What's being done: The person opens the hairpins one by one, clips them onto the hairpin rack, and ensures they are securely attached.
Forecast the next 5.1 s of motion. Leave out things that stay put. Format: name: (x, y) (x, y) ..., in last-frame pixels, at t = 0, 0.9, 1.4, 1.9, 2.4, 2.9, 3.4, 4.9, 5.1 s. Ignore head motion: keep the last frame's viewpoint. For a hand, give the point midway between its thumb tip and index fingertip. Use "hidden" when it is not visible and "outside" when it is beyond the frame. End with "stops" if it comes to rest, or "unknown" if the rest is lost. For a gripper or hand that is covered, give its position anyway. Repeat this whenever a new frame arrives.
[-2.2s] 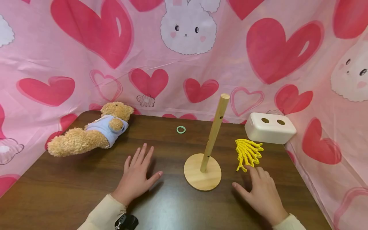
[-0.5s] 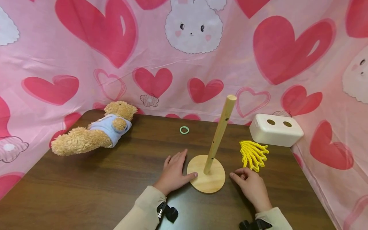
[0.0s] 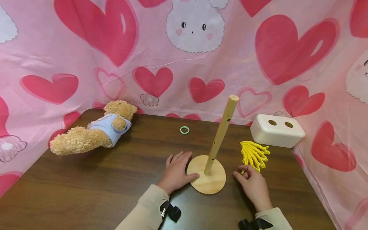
wooden pole rack with round base: (215, 149) (215, 150) (210, 153) (209, 154) (209, 155) (209, 156) (209, 156) (213, 157) (213, 157)
yellow hair clip: (246, 159) (237, 161) (231, 163) (232, 165) (232, 165) (231, 162) (227, 165) (203, 163) (203, 163)
right hand: (238, 172) (242, 173) (236, 175) (239, 177) (240, 179) (241, 170) (238, 175) (214, 176) (213, 175)

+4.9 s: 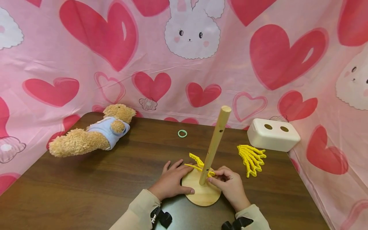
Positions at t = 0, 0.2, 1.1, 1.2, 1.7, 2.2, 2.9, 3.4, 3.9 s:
yellow hair clip: (200, 165) (200, 166) (208, 171) (210, 172) (217, 175) (221, 176) (211, 174) (202, 170) (202, 170)
right hand: (210, 178) (210, 178) (217, 182) (219, 182) (227, 187) (232, 189) (220, 185) (212, 180) (213, 179)

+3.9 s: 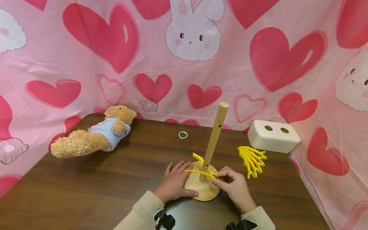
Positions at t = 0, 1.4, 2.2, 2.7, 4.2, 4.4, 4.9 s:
right hand: (213, 180) (215, 177) (217, 175) (218, 173) (217, 176) (218, 176) (220, 176)

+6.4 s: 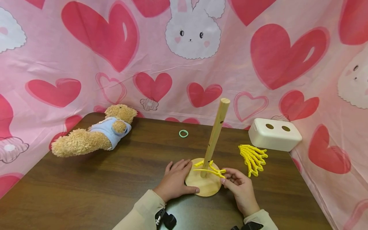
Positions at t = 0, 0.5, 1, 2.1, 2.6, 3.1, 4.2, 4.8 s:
yellow hair clip: (248, 161) (248, 161) (248, 161) (248, 161) (248, 161) (247, 161) (230, 163) (232, 168)
right hand: (223, 176) (222, 175) (221, 174) (236, 169) (244, 168) (241, 170) (236, 171) (239, 177)

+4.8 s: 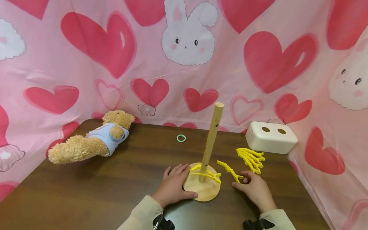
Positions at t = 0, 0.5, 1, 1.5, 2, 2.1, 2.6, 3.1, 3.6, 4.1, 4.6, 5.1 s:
yellow hair clip: (229, 171) (230, 172) (229, 167) (228, 164) (218, 166) (216, 167) (204, 168) (205, 169) (205, 169) (206, 169) (209, 170) (209, 170)
right hand: (237, 181) (237, 182) (240, 172) (239, 172) (232, 172) (228, 172) (216, 174) (216, 174) (218, 175) (219, 175) stops

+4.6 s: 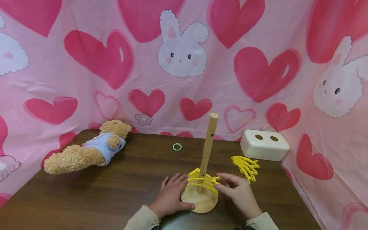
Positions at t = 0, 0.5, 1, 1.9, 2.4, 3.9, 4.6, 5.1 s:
yellow hair clip: (243, 170) (243, 170) (243, 170) (243, 170) (243, 170) (230, 176) (235, 180) (235, 177)
right hand: (217, 182) (217, 181) (220, 181) (236, 170) (239, 171) (238, 181) (242, 193) (243, 178)

